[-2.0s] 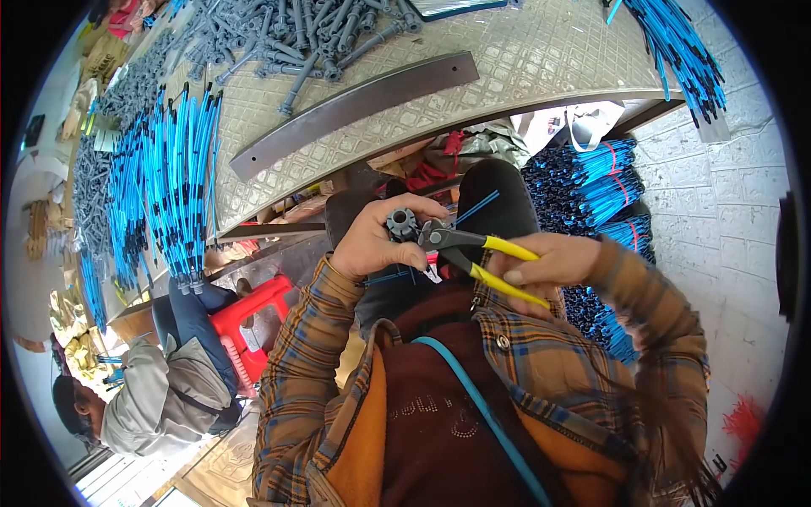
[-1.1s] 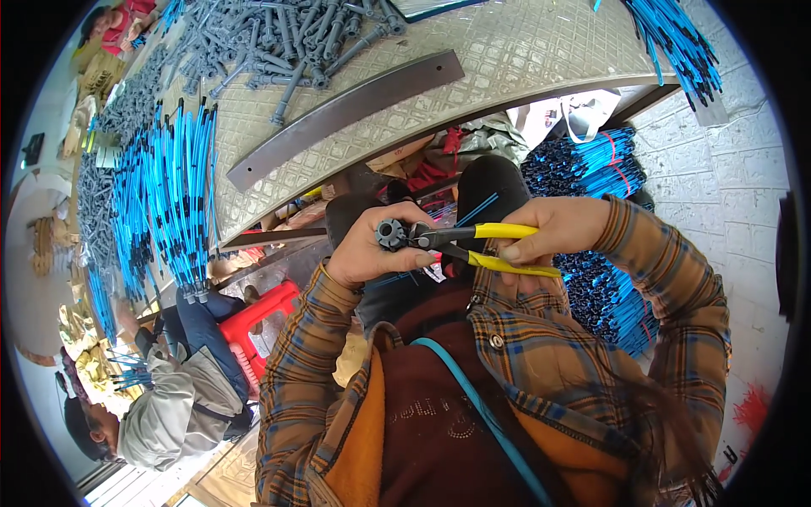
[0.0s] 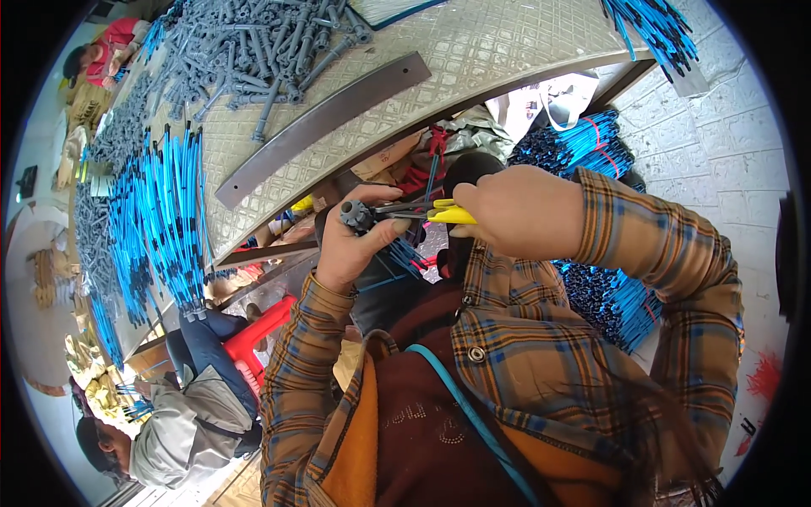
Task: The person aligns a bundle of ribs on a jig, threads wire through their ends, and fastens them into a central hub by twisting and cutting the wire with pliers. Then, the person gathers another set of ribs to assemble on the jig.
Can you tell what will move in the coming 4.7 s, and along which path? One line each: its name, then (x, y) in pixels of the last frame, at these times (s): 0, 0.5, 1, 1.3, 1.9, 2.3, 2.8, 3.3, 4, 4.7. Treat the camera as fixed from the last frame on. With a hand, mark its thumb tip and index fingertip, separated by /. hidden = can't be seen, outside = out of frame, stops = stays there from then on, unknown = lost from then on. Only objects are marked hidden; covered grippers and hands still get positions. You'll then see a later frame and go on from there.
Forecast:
yellow-handled pliers: (437, 212) (440, 209) (529, 58) (525, 33) stops
wired bundle of blue ribs: (390, 243) (391, 243) (373, 232) (341, 248) (345, 259) (392, 273) (380, 302) (363, 307) (399, 311) (411, 301)
left hand: (406, 226)/(397, 195) (400, 227)/(398, 192) (373, 215)/(368, 188) (318, 228)/(312, 213) (236, 263)/(246, 248) (296, 236)/(325, 225) (315, 292)/(344, 289) (337, 292)/(349, 292) (374, 314)/(384, 302) (386, 314)/(388, 304)
right hand: (467, 236)/(480, 211) (467, 238)/(483, 216) (548, 94)/(558, 75) (509, 114)/(495, 92) (415, 197)/(396, 161) (358, 281)/(333, 259) (412, 319)/(367, 286) (411, 278)/(360, 226) (411, 328)/(395, 293) (421, 311)/(413, 292)

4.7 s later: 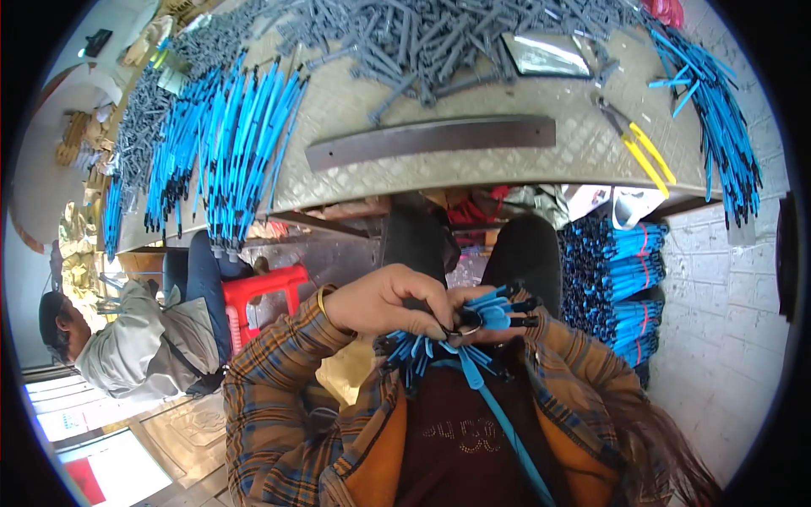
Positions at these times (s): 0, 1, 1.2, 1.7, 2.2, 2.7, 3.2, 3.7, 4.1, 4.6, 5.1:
wired bundle of blue ribs: (454, 332) (469, 316) (452, 321) (440, 316) (439, 324) (439, 336) (439, 337) (443, 337) (447, 340) (451, 348) (443, 365)
gray plastic hub: (394, 98) (357, 116) (424, 244) (434, 299) (438, 313) (439, 327) (435, 320) (439, 321) (442, 332) (448, 335) (443, 362)
left hand: (437, 338)/(442, 329) (355, 136)/(378, 114) (408, 245)/(434, 227) (425, 304)/(439, 291) (423, 317)/(439, 304) (418, 338)/(442, 317) (427, 339)/(441, 311) (435, 337)/(442, 310) (429, 351)/(441, 319) (443, 362)/(448, 326) (422, 377)/(450, 319)
right hand: (454, 342)/(451, 323) (465, 336)/(468, 323) (455, 337)/(455, 321) (441, 336)/(432, 309) (438, 341)/(433, 313) (437, 345)/(431, 310) (437, 340)/(434, 312) (456, 329)/(449, 312) (454, 340)/(453, 316) (456, 343)/(440, 311) (450, 367)/(429, 330)

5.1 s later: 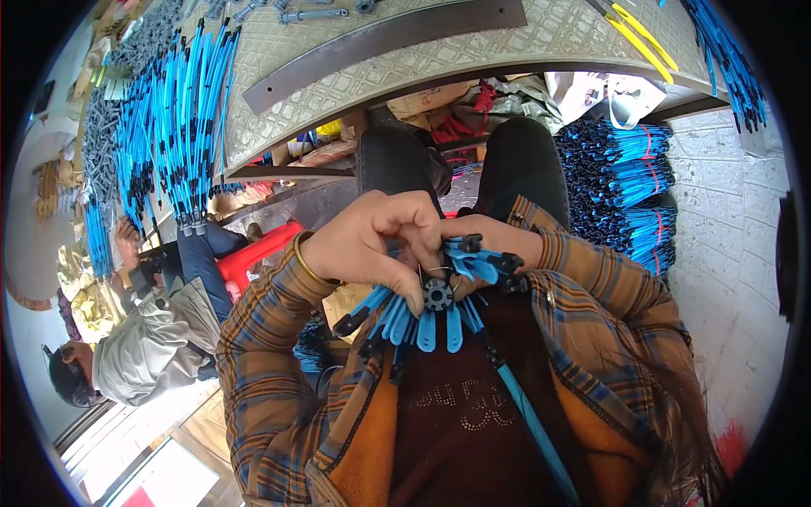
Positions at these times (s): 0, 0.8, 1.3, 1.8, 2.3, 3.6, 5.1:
wired bundle of blue ribs: (437, 298) (439, 155) (375, 152) (369, 175) (390, 176) (401, 171) (398, 158)
gray plastic hub: (436, 294) (435, 157) (379, 158) (361, 178) (386, 174) (395, 173) (388, 162)
left hand: (412, 317)/(434, 241) (281, 194)/(240, 120) (390, 176)/(369, 139) (381, 204)/(376, 161) (408, 185)/(396, 150) (419, 183)/(393, 114) (416, 165)/(403, 144)
right hand: (447, 299)/(417, 258) (437, 181)/(426, 163) (392, 178)/(388, 142) (416, 189)/(403, 178) (415, 186)/(415, 176) (445, 178)/(401, 151) (437, 162)/(431, 153)

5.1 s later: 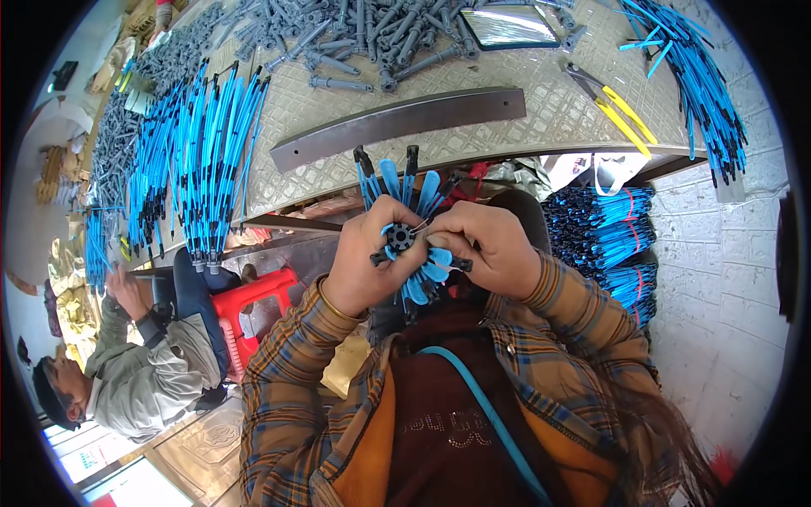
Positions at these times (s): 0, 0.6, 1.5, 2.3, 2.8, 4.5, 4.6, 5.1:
yellow-handled pliers: (613, 108) (613, 108) (613, 108) (513, 219) (478, 231) (474, 261) (487, 293) (492, 271)
wired bundle of blue ribs: (408, 234) (403, 230) (433, 247) (401, 228) (396, 238) (390, 239) (388, 248) (397, 232)
gray plastic hub: (399, 237) (395, 236) (419, 239) (395, 237) (389, 243) (375, 240) (377, 250) (386, 237)
left hand: (423, 241)/(413, 223) (424, 240)/(410, 223) (439, 247)/(427, 228) (432, 264)/(429, 232) (425, 274)/(428, 224) (398, 269)/(394, 233) (404, 270)/(399, 233) (410, 263)/(403, 226)
right hand: (441, 241)/(437, 233) (434, 240)/(433, 224) (445, 223)/(438, 201) (560, 233)/(552, 206) (535, 244)/(500, 213) (491, 297)/(468, 248) (508, 310)/(472, 273) (529, 313)/(481, 293)

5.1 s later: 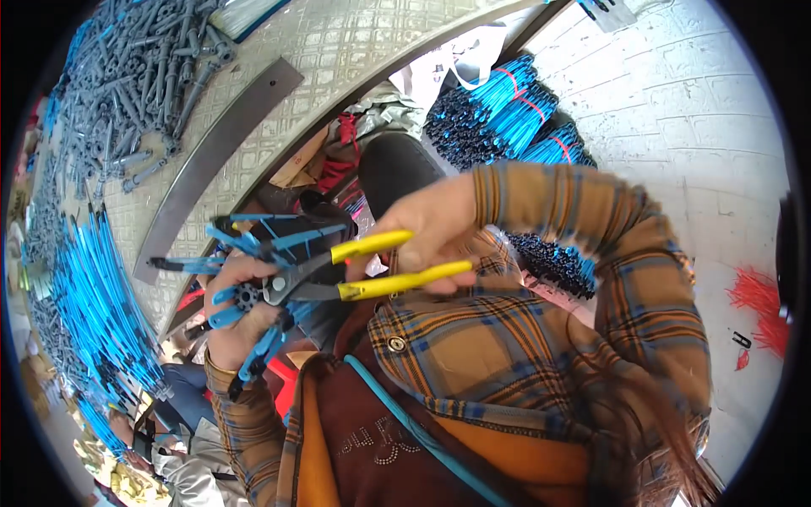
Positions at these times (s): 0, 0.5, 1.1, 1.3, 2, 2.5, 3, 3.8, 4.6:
yellow-handled pliers: (348, 271) (367, 284) (348, 274) (347, 279) (354, 289) (354, 301) (339, 278) outside outside
wired bundle of blue ribs: (253, 285) (285, 297) (275, 292) (283, 292) (294, 299) (288, 307) (288, 298) (75, 390) (103, 322)
gray plastic hub: (247, 297) (268, 301) (254, 300) (262, 301) (273, 309) (268, 317) (269, 309) hidden hidden
left hand: (280, 306)/(259, 272) (307, 318)/(287, 274) (300, 319)/(278, 277) (303, 322)/(284, 278) (315, 333)/(304, 286) (307, 343)/(298, 296) (312, 333)/(296, 293) (29, 303)/(41, 322) (86, 320)/(66, 321)
right hand: (416, 288)/(366, 287) (409, 297)/(375, 291) (404, 287)/(358, 272) (379, 283)/(359, 266) (388, 283)/(401, 289) (383, 301)/(404, 309) (373, 292)/(377, 280) (459, 4)/outside (472, 7)/outside

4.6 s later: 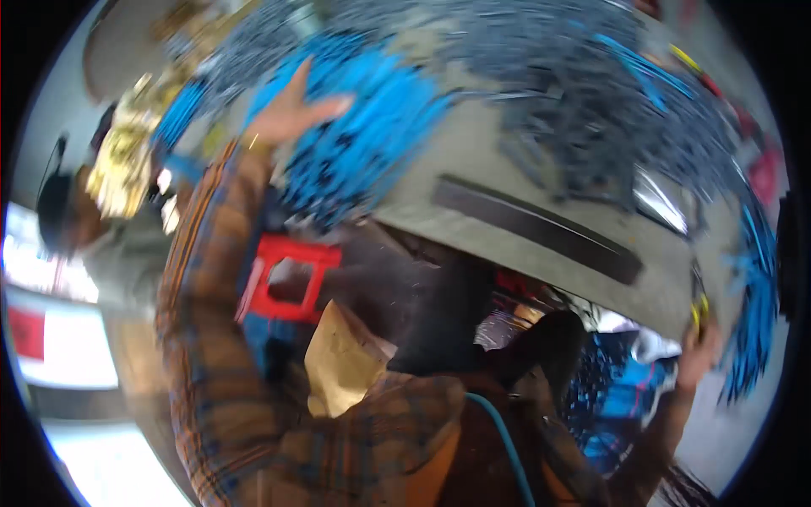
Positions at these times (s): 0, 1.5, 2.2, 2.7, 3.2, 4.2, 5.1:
loose bunch of blue ribs: hidden (741, 289) (635, 282) (606, 338) (683, 256) (659, 273) (670, 308)
blue rib with black joints: hidden hidden hidden hidden hidden (724, 243) (682, 352)
left hand: (336, 109)/(306, 72) (619, 283)/(635, 266) (631, 262)/(646, 272) (597, 316)/(625, 314) (676, 255)/(683, 228) (690, 256)/(692, 239) (662, 301)/(666, 304)
right hand: (690, 323)/(701, 311) (725, 352)/(721, 343) (666, 344)/(660, 341) (748, 340)/(747, 340) (693, 392)/(675, 394) (704, 308)/(703, 315) (753, 228)/(764, 220)

